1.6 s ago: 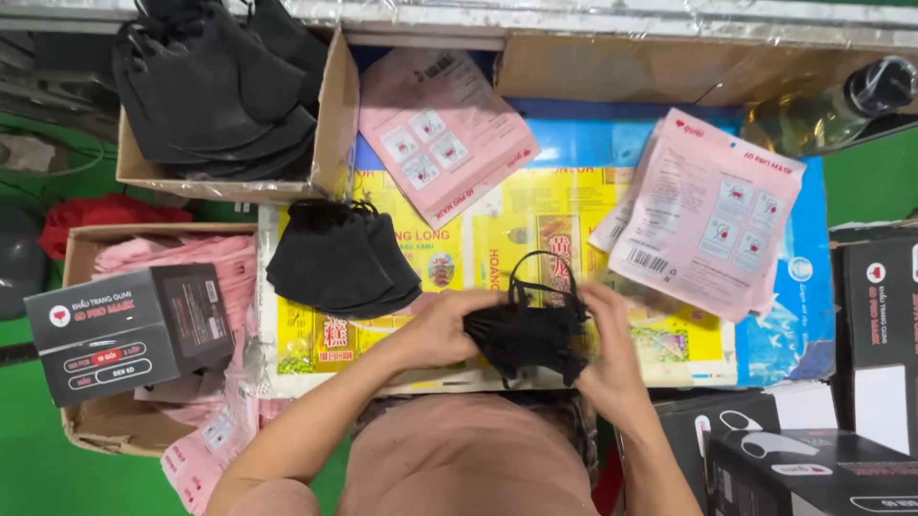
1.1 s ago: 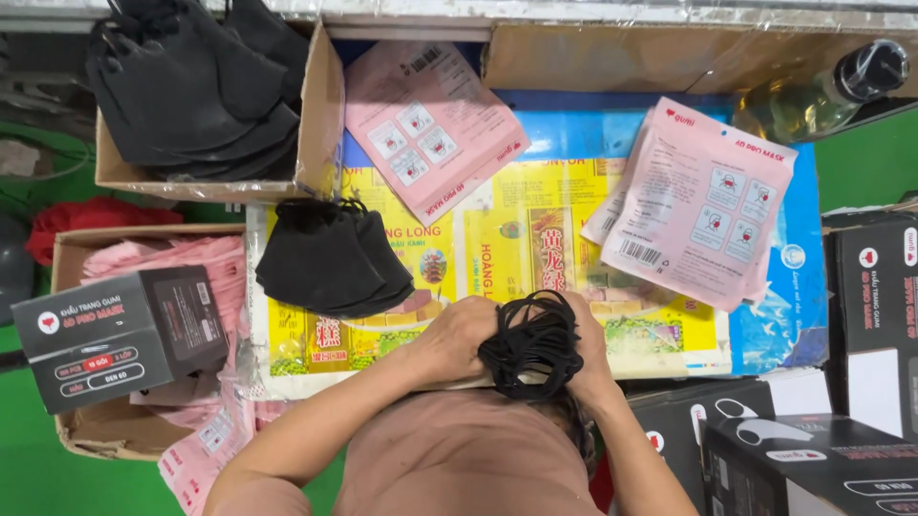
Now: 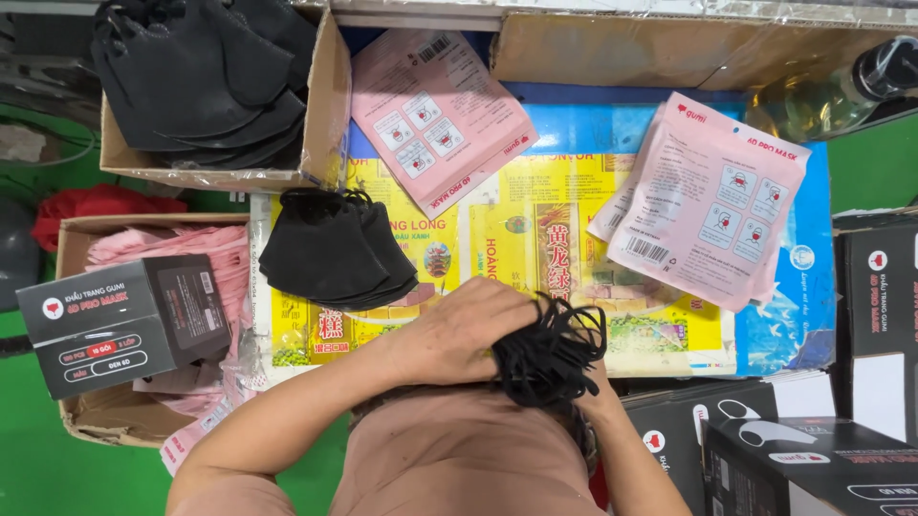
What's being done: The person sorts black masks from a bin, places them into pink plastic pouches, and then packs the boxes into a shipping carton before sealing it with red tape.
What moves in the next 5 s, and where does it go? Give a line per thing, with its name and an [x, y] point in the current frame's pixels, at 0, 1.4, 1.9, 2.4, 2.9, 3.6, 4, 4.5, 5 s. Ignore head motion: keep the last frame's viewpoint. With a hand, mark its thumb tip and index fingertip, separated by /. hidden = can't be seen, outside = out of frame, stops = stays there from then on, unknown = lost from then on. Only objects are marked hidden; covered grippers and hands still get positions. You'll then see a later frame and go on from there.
bunch of black masks: [548, 354] [536, 335] [616, 379] [577, 321] [598, 312] [653, 299] [614, 303] [526, 331] [661, 332]
single black mask: hidden [513, 295] [511, 289] [486, 288] [502, 274] [409, 219] [103, 67] hidden hidden
left hand: [501, 351]/[536, 317] [518, 259]/[510, 246] [488, 235]/[484, 232] [468, 237]/[476, 237] [480, 278]/[489, 239] [347, 210]/[337, 181] [162, 101]/[102, 64] [494, 351]/[507, 279] [310, 273]/[251, 244]
right hand: [533, 355]/[537, 332] [522, 374]/[527, 320] [579, 358]/[583, 296] [572, 351]/[583, 323] [570, 340]/[583, 317] [630, 340]/[647, 312] [584, 340]/[583, 315] [566, 327]/[570, 290] [600, 341]/[610, 277]

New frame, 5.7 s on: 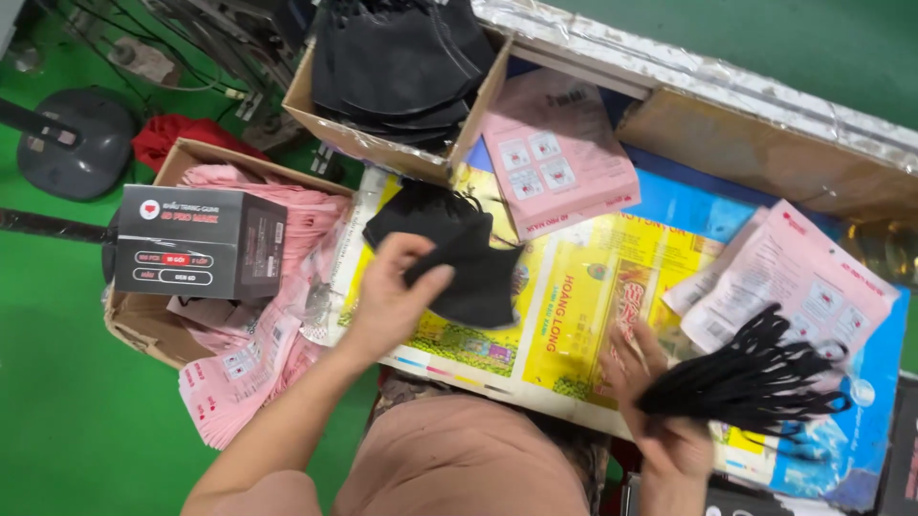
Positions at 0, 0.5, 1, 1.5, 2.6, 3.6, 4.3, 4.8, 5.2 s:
bunch of black masks: [734, 384] [611, 375] [592, 446] [575, 421] [631, 293] hidden hidden hidden hidden
pink plastic pouch: [558, 151] [558, 151] [558, 151] [558, 151] [576, 194] [674, 426] [669, 458] [679, 446] [696, 371]
left hand: [450, 276]/[440, 258] [562, 386]/[582, 339] [567, 412]/[616, 409] [560, 395]/[599, 387] [592, 231]/[590, 229] [708, 461]/[757, 384] [712, 450]/[708, 439] [693, 417]/[687, 405] [731, 305]/[725, 289]
right hand: [668, 383]/[648, 351] [602, 396]/[651, 346] [593, 406]/[595, 360] [579, 390]/[588, 336] [616, 311]/[631, 287] [649, 442]/[650, 407] [677, 462]/[682, 461] [684, 488]/[699, 499] [733, 436]/[763, 395]

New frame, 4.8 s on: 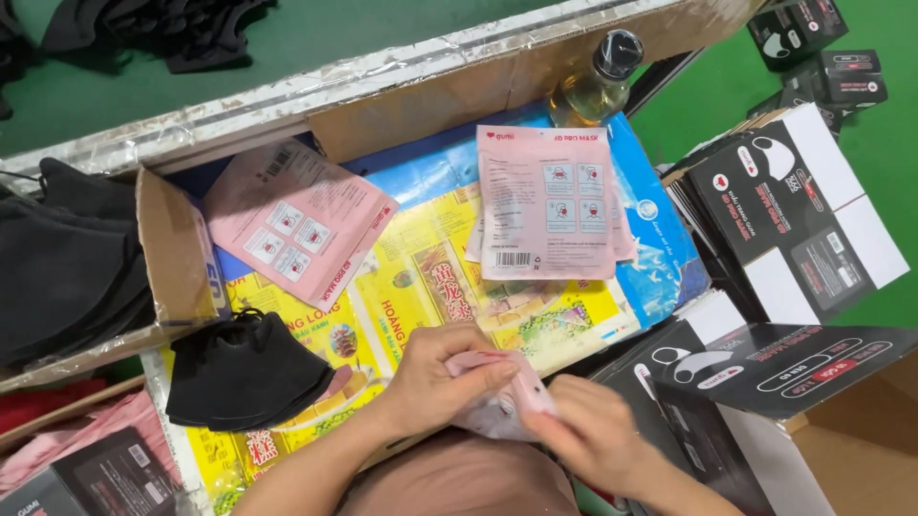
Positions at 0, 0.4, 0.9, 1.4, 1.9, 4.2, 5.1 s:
pink plastic pouch: [502, 394] [486, 317] [547, 232] [541, 274] [559, 407] hidden hidden
stack of filled pink pouches: [548, 202] [548, 202] [548, 202] [562, 223] [550, 344] hidden hidden
bunch of black masks: hidden [187, 3] [187, 3] [187, 3] [187, 3] [342, 39] [575, 267]
left hand: [496, 362]/[490, 355] [460, 256]/[459, 240] [547, 216]/[534, 206] [513, 287]/[436, 164] [507, 384]/[527, 352] [366, 76]/[373, 37] [455, 381]/[429, 318]
right hand: [538, 415]/[553, 415] [540, 347]/[551, 291] [565, 245]/[585, 208] [544, 309]/[581, 254] [595, 340]/[601, 311] [609, 355]/[673, 290] [583, 274]/[569, 257]

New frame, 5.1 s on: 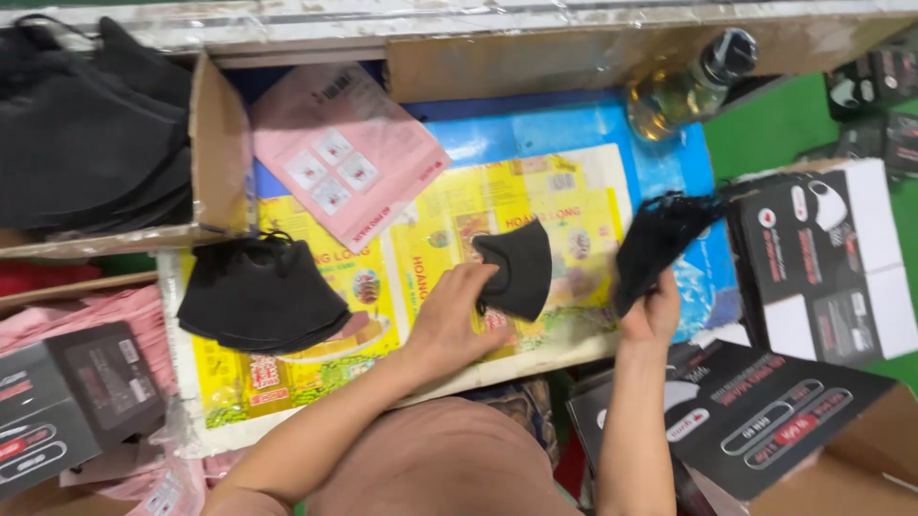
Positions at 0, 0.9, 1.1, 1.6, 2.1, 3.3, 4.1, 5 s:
bunch of black masks: [663, 247] [559, 318] [536, 333] [550, 325] [542, 310] [506, 329] [533, 323] [530, 368]
single black mask: [516, 268] [511, 319] hidden hidden hidden hidden hidden hidden
left hand: [506, 335]/[493, 267] [509, 354]/[522, 341] [499, 340]/[510, 334] [488, 340]/[500, 332] [461, 304]/[483, 285] [486, 346]/[500, 305] [434, 270]/[516, 309] [514, 380]/[541, 331]
right hand: [649, 260]/[637, 240] [574, 303]/[551, 268] [557, 309]/[531, 280] [565, 314]/[535, 295] [581, 308]/[568, 278] [505, 319]/[527, 261] [566, 316]/[565, 278] [531, 337]/[540, 299]

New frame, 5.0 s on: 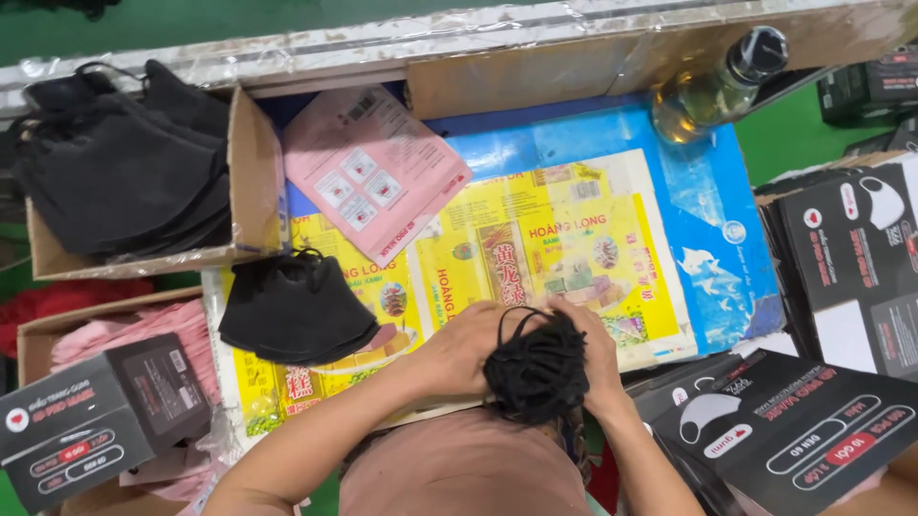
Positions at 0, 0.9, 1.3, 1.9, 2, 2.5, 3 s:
bunch of black masks: [536, 367] [561, 249] [513, 266] [554, 296] hidden hidden hidden
pink plastic pouch: [373, 171] [362, 170] [397, 205] [534, 310] [577, 334] [598, 385] [586, 401]
left hand: [522, 380]/[549, 330] [420, 217]/[419, 213] [446, 223]/[441, 226] [554, 369]/[561, 338] [582, 403]/[589, 365] [595, 368]/[592, 350] [597, 377]/[581, 363]
right hand: [543, 336]/[551, 298] [526, 268]/[528, 241] [503, 285]/[509, 259] [570, 355]/[574, 313] [582, 354]/[588, 325] [624, 375]/[635, 342] [599, 388]/[596, 372]

